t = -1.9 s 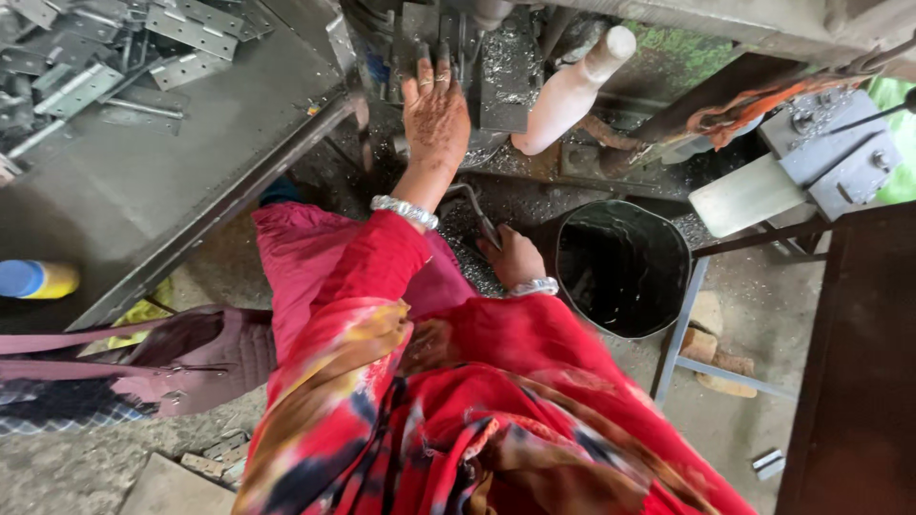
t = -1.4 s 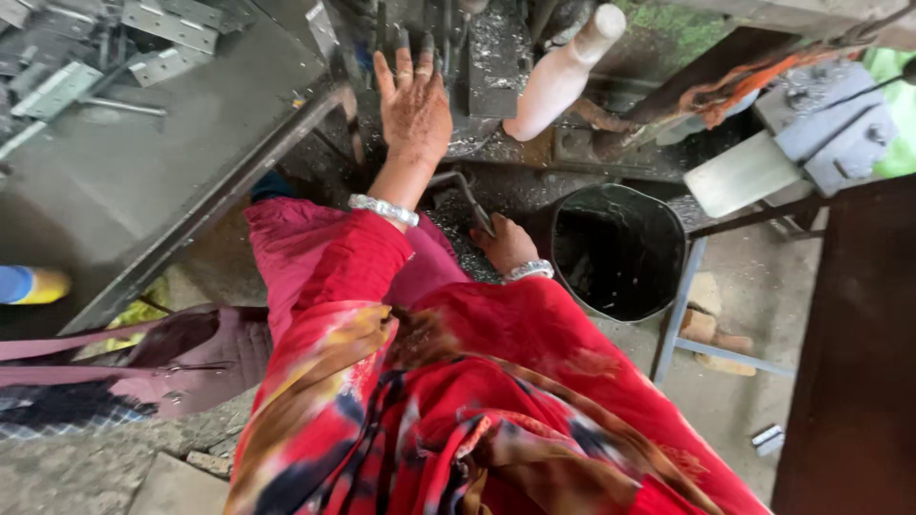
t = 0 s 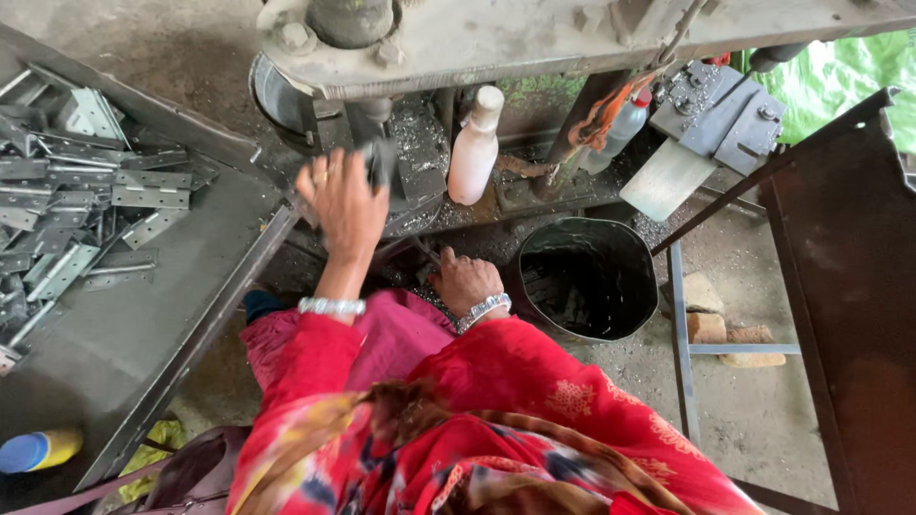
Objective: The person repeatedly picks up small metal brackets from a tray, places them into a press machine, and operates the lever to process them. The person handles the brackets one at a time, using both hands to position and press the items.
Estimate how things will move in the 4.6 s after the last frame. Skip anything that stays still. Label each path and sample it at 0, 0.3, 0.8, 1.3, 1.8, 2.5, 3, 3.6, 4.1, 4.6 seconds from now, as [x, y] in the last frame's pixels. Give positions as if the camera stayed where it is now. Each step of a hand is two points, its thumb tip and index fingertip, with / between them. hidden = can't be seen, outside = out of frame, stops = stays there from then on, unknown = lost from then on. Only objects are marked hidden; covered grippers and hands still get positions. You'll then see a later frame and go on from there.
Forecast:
bent metal press lever: [426, 252] [423, 260] [423, 270] [430, 260] [426, 271] [435, 279] [395, 259] [403, 256] [414, 262] [418, 266]
steel hinge bracket: [376, 160] [379, 173] [352, 161] [351, 155] [347, 148] [341, 155] hidden hidden hidden hidden
steel hinge bracket: hidden hidden hidden hidden hidden hidden hidden hidden [149, 272] [227, 228]
left hand: [384, 182]/[369, 159] [390, 190]/[378, 169] [368, 192]/[356, 173] [371, 197]/[362, 181] [369, 178]/[357, 172] [373, 191]/[358, 169] [181, 178]/[141, 150] [194, 213]/[178, 208] [176, 282]/[176, 272] [190, 222]/[187, 224]
right hand: [430, 279]/[451, 263] [425, 282]/[448, 258] [424, 293]/[446, 276] [432, 295]/[456, 285] [433, 299]/[454, 289] [436, 307]/[455, 282] [412, 256]/[425, 231] [423, 255]/[430, 243] [425, 272]/[429, 263] [434, 275]/[438, 268]

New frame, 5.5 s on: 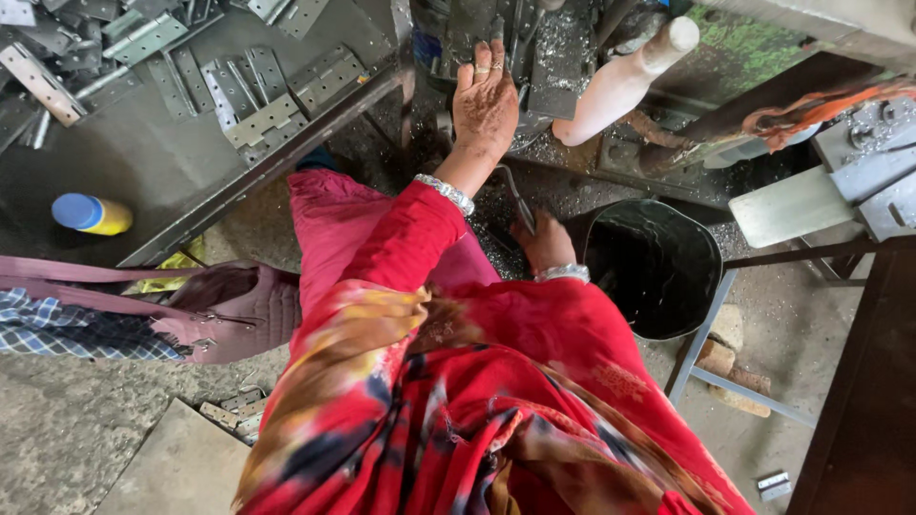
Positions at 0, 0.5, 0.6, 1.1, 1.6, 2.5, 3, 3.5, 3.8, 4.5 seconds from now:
steel hinge bracket: [502, 31] [499, 40] [499, 54] [508, 49] [510, 28] [489, 44] [502, 42] [506, 39] [497, 41] [495, 28]
left hand: [501, 86]/[492, 63] [495, 103]/[487, 85] [493, 101]/[490, 78] [488, 110]/[489, 86] [491, 107]/[488, 84] [494, 101]/[488, 84] [500, 97]/[494, 73] [499, 101]/[495, 81] [496, 100]/[497, 71] [495, 79]/[494, 53]

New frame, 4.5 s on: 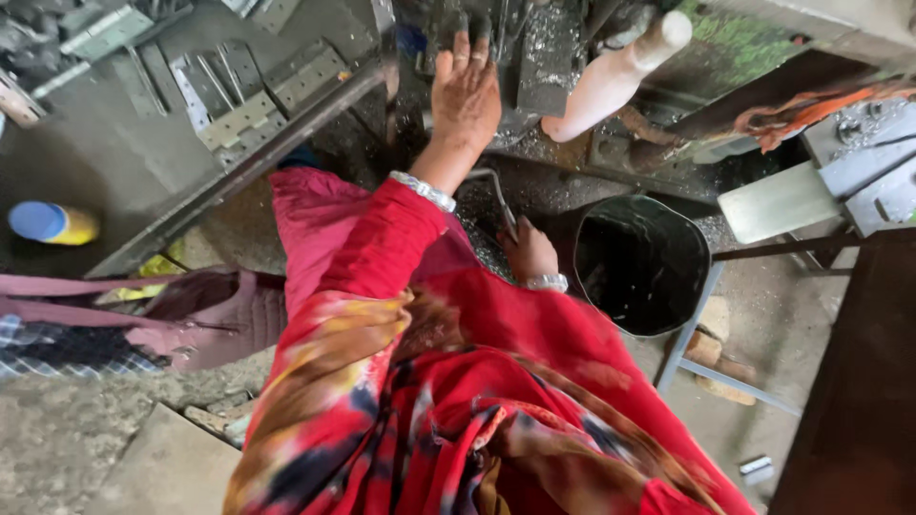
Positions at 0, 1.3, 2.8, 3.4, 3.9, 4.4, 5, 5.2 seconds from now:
bent metal press lever: [505, 209] [516, 185] [516, 192] [507, 200] [512, 196] [510, 189] [532, 176] [531, 159]
steel hinge bracket: [490, 23] [491, 28] [508, 28] [495, 32] [499, 27] [501, 15] hidden hidden
left hand: [490, 76]/[488, 49] [503, 71]/[504, 60] [509, 81]/[497, 60] [489, 104]/[483, 81] [492, 86]/[488, 73] [498, 66]/[488, 45] [321, 98]/[306, 76] [317, 98]/[288, 67]
right hand: [503, 225]/[523, 224] [530, 173]/[540, 162] [508, 214]/[522, 216] [504, 219]/[524, 221] [499, 222]/[523, 223] [502, 222]/[524, 219] [536, 186]/[553, 180] [539, 168]/[553, 165]

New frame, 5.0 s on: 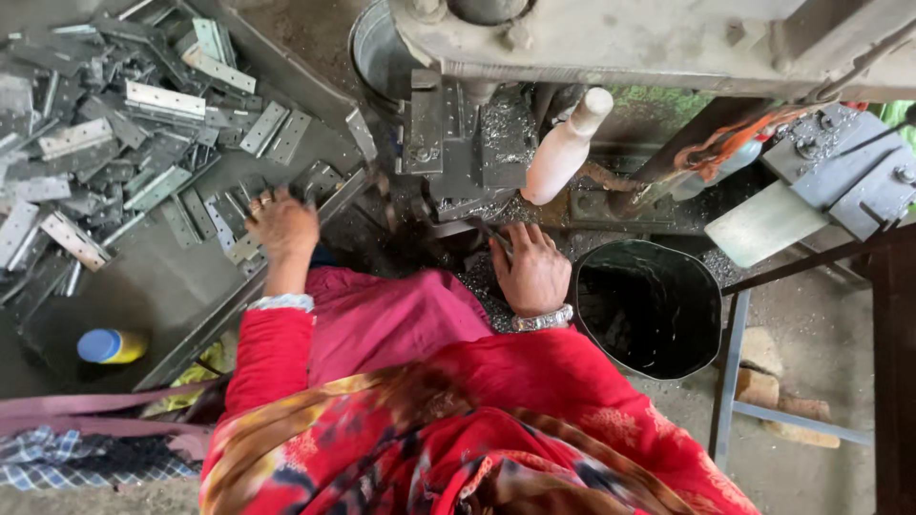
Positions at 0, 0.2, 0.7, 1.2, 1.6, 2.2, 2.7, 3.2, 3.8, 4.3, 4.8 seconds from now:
bent metal press lever: [490, 233] [485, 219] [482, 216] [485, 214] [488, 213] [491, 211] [486, 221] [482, 217] [487, 237] [487, 228] [493, 238]
steel hinge bracket: [318, 183] [318, 183] [317, 176] [316, 177] [319, 176] [312, 178] [282, 168] [377, 150] [454, 132] [454, 116] [453, 113]
left hand: [304, 198]/[289, 182] [303, 198]/[275, 177] [311, 181]/[284, 149] [305, 185]/[287, 142] [312, 185]/[298, 140] [300, 183]/[290, 147] [285, 182]/[267, 169] [362, 152]/[362, 132] [466, 192]/[462, 172] [459, 174]/[446, 159] [457, 161]/[447, 139]
right hand: [494, 241]/[509, 233] [494, 225]/[506, 221] [495, 225]/[506, 224] [496, 226]/[510, 225] [497, 225]/[511, 223] [500, 224]/[513, 220] [495, 229]/[510, 225] [492, 226]/[508, 225] [485, 256]/[500, 221] [483, 261]/[504, 233] [488, 269]/[512, 273]

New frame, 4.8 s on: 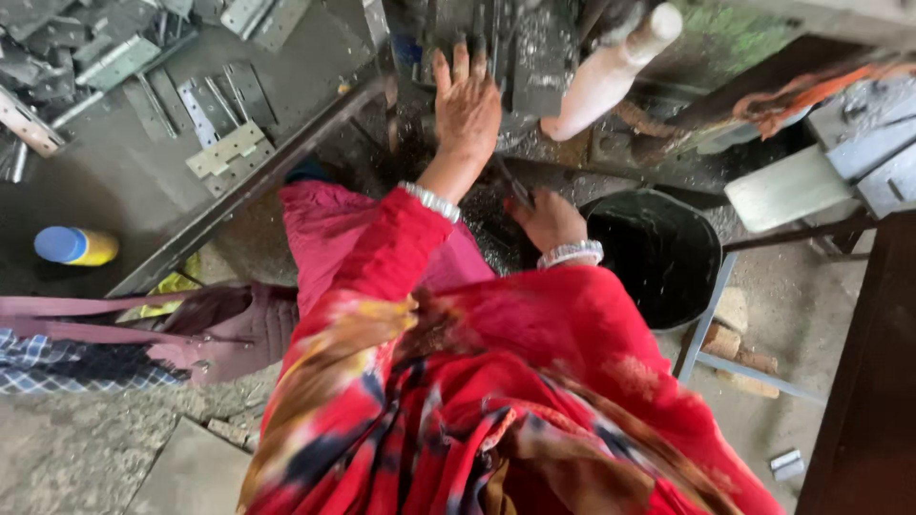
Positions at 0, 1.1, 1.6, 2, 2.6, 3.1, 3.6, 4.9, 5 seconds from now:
steel hinge bracket: [488, 31] [477, 15] [476, 13] outside [492, 13] [502, 38] [488, 28] stops
left hand: [486, 90]/[477, 63] [481, 64]/[471, 39] [482, 65]/[478, 42] [488, 44]/[478, 27] [497, 70]/[499, 44] [508, 109]/[480, 72] [484, 71]/[478, 49] [481, 80]/[480, 55] [480, 78]/[479, 59]
right hand: [504, 216]/[527, 223] [504, 207]/[522, 208] [501, 217]/[522, 215] [507, 214]/[528, 199] [527, 173]/[537, 168] [509, 196]/[538, 180] [507, 209]/[530, 208] [506, 216]/[526, 217] [504, 219]/[525, 218]

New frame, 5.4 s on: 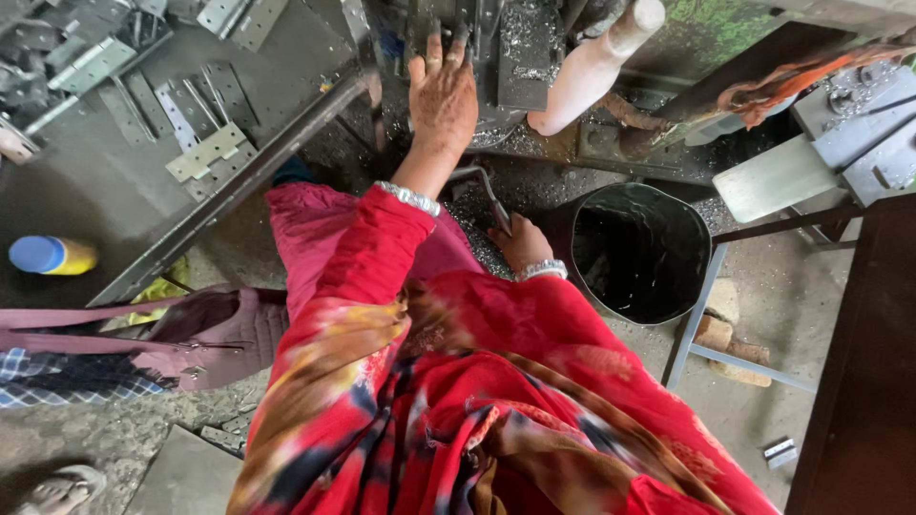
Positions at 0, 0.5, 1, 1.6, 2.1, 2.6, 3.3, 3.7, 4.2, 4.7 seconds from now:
bent metal press lever: [495, 203] [525, 194] [534, 152] [523, 151] [528, 170] [519, 177] [509, 184] [506, 180] [509, 192] [504, 203]
steel hinge bracket: [468, 26] [506, 12] hidden hidden hidden hidden hidden hidden hidden hidden
steel hinge bracket: [242, 17] [284, 31] [309, 39] [357, 58] [666, 138] [598, 162] [500, 79] [497, 38] stops
left hand: [466, 79]/[461, 59] [509, 61]/[508, 27] [298, 80]/[264, 67] [317, 75]/[297, 71] [520, 148]/[516, 140] [498, 158]/[500, 152] [491, 140]/[471, 111] [487, 90]/[477, 81] [484, 98]/[475, 64] [481, 111]/[472, 89]
right hand: [495, 229]/[516, 229] [517, 217]/[539, 206] [536, 166]/[557, 153] [519, 167]/[540, 152] [519, 178]/[559, 112] [543, 172]/[532, 152] [506, 199]/[526, 181] [504, 214]/[527, 206] [503, 216]/[523, 205] [500, 224]/[521, 214]

